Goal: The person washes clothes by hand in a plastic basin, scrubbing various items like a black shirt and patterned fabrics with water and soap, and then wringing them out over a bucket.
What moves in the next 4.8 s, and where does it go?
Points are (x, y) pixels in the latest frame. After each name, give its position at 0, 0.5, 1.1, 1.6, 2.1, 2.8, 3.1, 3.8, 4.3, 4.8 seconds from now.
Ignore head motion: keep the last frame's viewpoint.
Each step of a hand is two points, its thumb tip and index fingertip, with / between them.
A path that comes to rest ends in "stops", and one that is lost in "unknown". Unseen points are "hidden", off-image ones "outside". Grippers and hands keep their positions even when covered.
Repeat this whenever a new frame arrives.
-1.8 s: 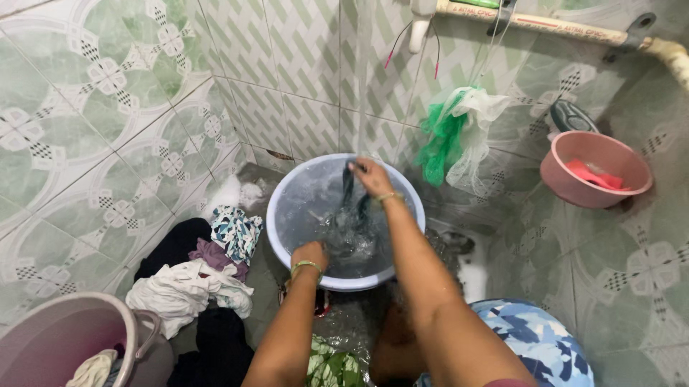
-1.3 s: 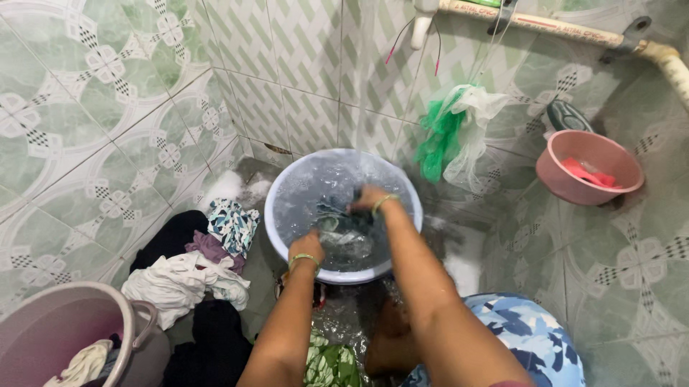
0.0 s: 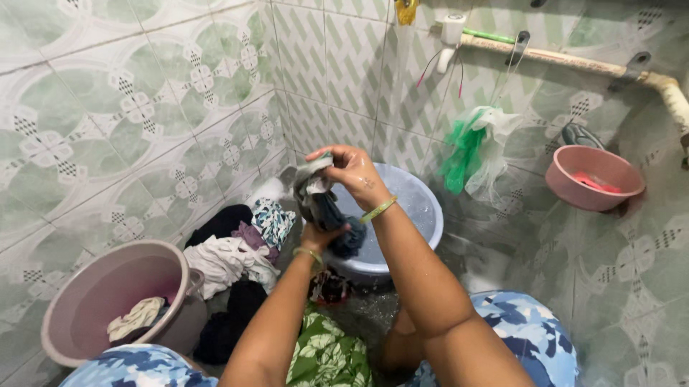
navy and teal patterned garment: (326, 206) (349, 193) (361, 224) (342, 220) (336, 210) (357, 255) (331, 190) (352, 225) (344, 238) (336, 220)
left hand: (346, 230)/(325, 214) (343, 248)/(303, 220) (362, 261)/(355, 251) (356, 170)/(348, 173) (355, 155)/(349, 150) (353, 223)/(347, 225) (345, 129)/(346, 126) (348, 207)/(340, 209) (351, 247)/(350, 246) (319, 232)/(296, 189)
right hand: (323, 172)/(312, 160) (380, 139)/(380, 126) (371, 231)/(372, 227) (372, 239)/(377, 236) (378, 225)/(377, 228) (361, 251)/(366, 246) (360, 247)/(363, 241) (359, 242)/(359, 235) (355, 243)/(362, 244) (331, 194)/(324, 186)

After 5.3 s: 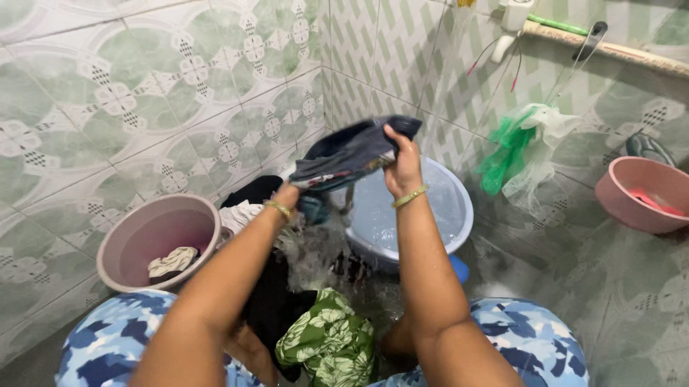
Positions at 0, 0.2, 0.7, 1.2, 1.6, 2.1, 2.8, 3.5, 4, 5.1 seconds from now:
navy and teal patterned garment: (344, 159) (321, 191) (306, 181) (320, 184) (305, 199) (319, 214) (294, 206) (288, 275) (197, 198) (181, 247)
large black garment: (278, 301) (278, 301) (278, 301) (278, 301) (278, 301) (278, 301) (278, 301) (278, 301) (278, 301) (271, 235)
left hand: (308, 180)/(311, 176) (287, 200)/(294, 185) (285, 173)/(285, 161) (280, 193)/(301, 180) (272, 201)/(293, 193) (322, 216)/(314, 181) (287, 182)/(303, 188) (309, 267)/(305, 276) (195, 166)/(188, 178) (235, 181)/(227, 173)
right hand: (389, 129)/(387, 123) (363, 175)/(358, 178) (329, 230)/(337, 195) (349, 181)/(352, 171) (319, 206)/(322, 190) (341, 209)/(311, 221) (294, 208)/(301, 195) (283, 312)/(264, 296) (294, 246)/(305, 223) (310, 225)/(314, 204)

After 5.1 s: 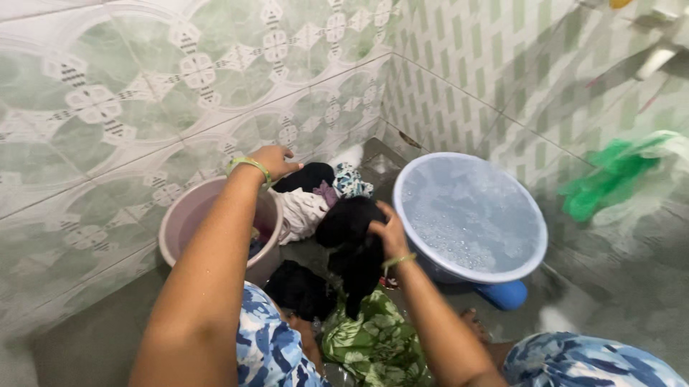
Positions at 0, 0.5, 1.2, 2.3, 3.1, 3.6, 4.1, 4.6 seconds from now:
large black garment: (353, 242) (460, 212) (457, 191) (575, 173) (455, 206) (471, 199) (498, 234) (599, 251)
left hand: (299, 169)/(289, 157) (375, 242)/(369, 228) (429, 235)/(433, 222) (425, 188)/(431, 165) (418, 235)/(425, 226) (421, 229)/(421, 234) (390, 180)/(409, 171) (370, 223)/(370, 183)
right hand: (372, 226)/(376, 203) (463, 198)/(475, 173) (434, 267)/(433, 241) (486, 174)/(512, 160) (432, 245)/(436, 230) (441, 239)/(447, 232) (518, 218)/(491, 199) (360, 215)/(353, 176)

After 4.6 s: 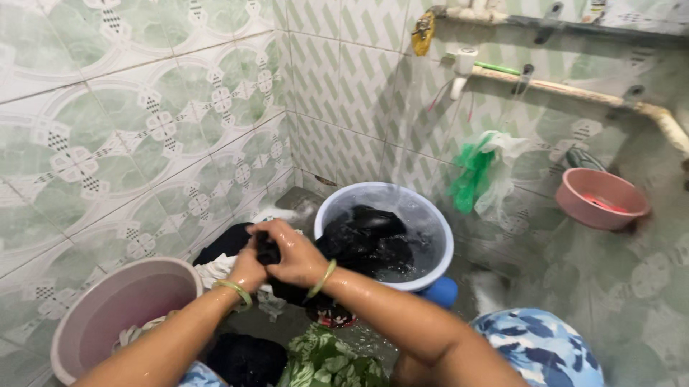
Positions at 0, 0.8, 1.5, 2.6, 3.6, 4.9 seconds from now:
large black garment: (339, 247) (232, 236) (380, 194) (368, 236) (288, 202) (303, 245)
left hand: (290, 271)/(283, 234) (139, 228)/(119, 210) (316, 261)/(301, 240) (302, 279)/(299, 266) (287, 219)/(277, 211) (270, 228)/(278, 221)
right hand: (271, 267)/(256, 233) (333, 199)/(332, 188) (395, 136)/(397, 128) (394, 275)/(382, 266) (319, 196)/(312, 153) (331, 239)/(316, 235)

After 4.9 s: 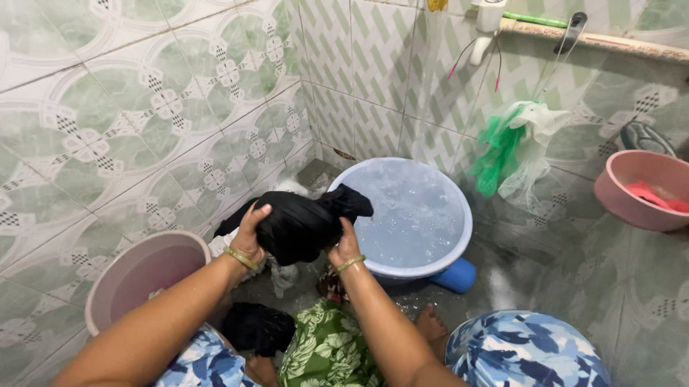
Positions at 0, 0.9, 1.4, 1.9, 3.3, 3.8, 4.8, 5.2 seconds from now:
large black garment: (304, 224) (264, 300) (267, 303) (225, 226) (166, 284) stops
smaller black garment: (258, 327) (258, 327) (258, 327) (258, 327) (257, 306) (329, 199) (374, 232) (377, 206)
left hand: (267, 207)/(279, 198) (295, 268)/(293, 276) (307, 269)/(303, 276) (188, 185)/(198, 191) (277, 306)/(267, 291) (329, 202)/(303, 182) (376, 263)/(384, 253) (365, 184)/(378, 161)
right hand: (342, 216)/(328, 210) (251, 316)/(256, 300) (257, 313)/(264, 298) (301, 234)/(297, 235) (346, 237)/(357, 242) (379, 209)/(376, 212) (383, 239)/(388, 240) (400, 204)/(392, 212)

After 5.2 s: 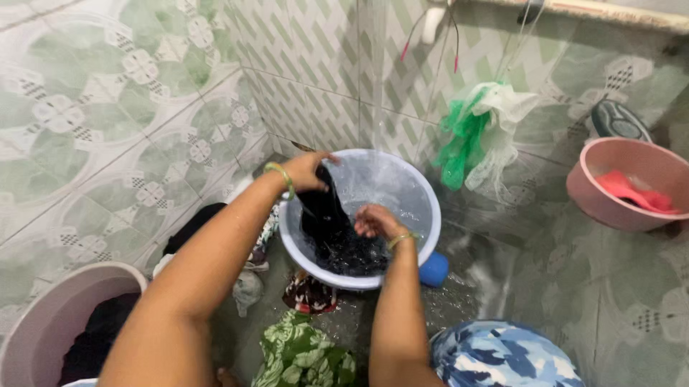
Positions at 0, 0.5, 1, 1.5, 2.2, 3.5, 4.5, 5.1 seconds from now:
smaller black garment: (332, 226) (337, 205) (339, 227) (352, 230) (359, 242) (323, 186) (283, 233) (248, 270)
left hand: (324, 191)/(336, 162) (296, 164)/(301, 148) (348, 237)/(355, 222) (332, 208)/(327, 199) (337, 228)/(332, 226) (313, 197)/(320, 193) (243, 245)/(274, 228) (258, 242)/(225, 211)
right hand: (366, 207)/(359, 215) (366, 202)/(377, 192) (362, 239)/(375, 231) (380, 217)/(384, 214) (363, 241)/(374, 222) (370, 137)/(370, 118) (301, 211)/(286, 204) (298, 255)/(267, 263)

